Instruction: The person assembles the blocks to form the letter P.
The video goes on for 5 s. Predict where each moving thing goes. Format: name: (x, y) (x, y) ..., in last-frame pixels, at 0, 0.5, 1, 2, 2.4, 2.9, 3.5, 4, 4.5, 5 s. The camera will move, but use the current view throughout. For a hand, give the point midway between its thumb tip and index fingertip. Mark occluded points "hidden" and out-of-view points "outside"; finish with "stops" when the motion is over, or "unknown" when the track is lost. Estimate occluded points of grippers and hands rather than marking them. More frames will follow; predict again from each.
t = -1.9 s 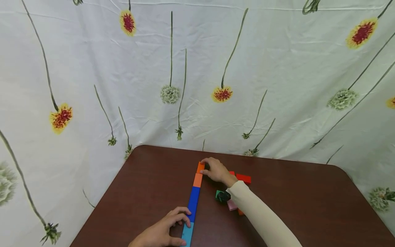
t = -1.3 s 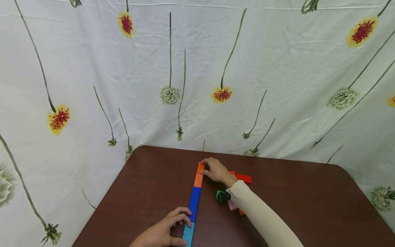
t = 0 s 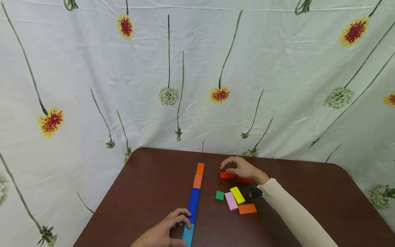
red block: (227, 176) (227, 175) (226, 177) (226, 179) (221, 170) (216, 170) (215, 168) stops
right hand: (216, 169) (221, 174) (217, 178) (217, 180) (211, 171) (207, 171) (209, 168) stops

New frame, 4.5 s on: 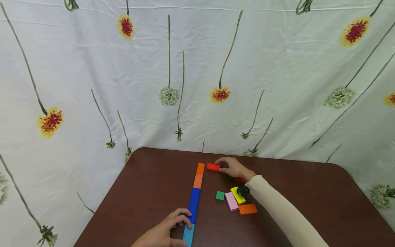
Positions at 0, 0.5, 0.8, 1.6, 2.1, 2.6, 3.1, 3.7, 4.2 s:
right hand: (209, 167) (209, 167) (208, 167) (208, 168) (211, 166) (221, 168) (232, 177) (233, 179) (227, 176)

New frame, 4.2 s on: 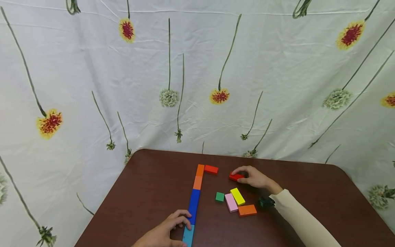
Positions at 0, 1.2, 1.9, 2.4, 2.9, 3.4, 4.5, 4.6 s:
red block: (236, 177) (224, 173) (222, 170) (223, 171) (224, 173) stops
right hand: (226, 177) (214, 173) (207, 170) (210, 170) (215, 173) (214, 173) (229, 190) (229, 192)

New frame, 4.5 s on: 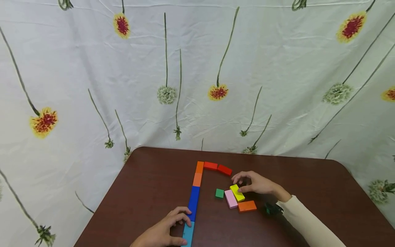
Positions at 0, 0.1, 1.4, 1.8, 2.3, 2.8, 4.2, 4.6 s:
yellow block: (238, 193) (237, 193) (238, 194) (237, 194) (237, 189) (236, 182) stops
right hand: (228, 187) (228, 189) (228, 191) (230, 195) (229, 190) (229, 184) stops

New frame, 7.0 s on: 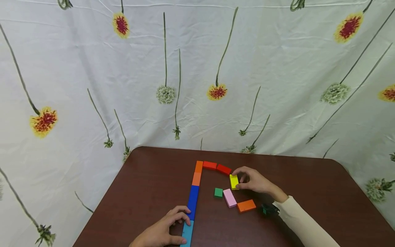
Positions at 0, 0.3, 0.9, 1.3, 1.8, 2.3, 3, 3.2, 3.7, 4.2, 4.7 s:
small green block: (218, 192) (218, 192) (218, 192) (217, 192) (211, 192) (207, 191) stops
right hand: (226, 181) (220, 187) (211, 192) (208, 193) (201, 193) (197, 192) (199, 191) (205, 190) (218, 195) (220, 199) (220, 198)

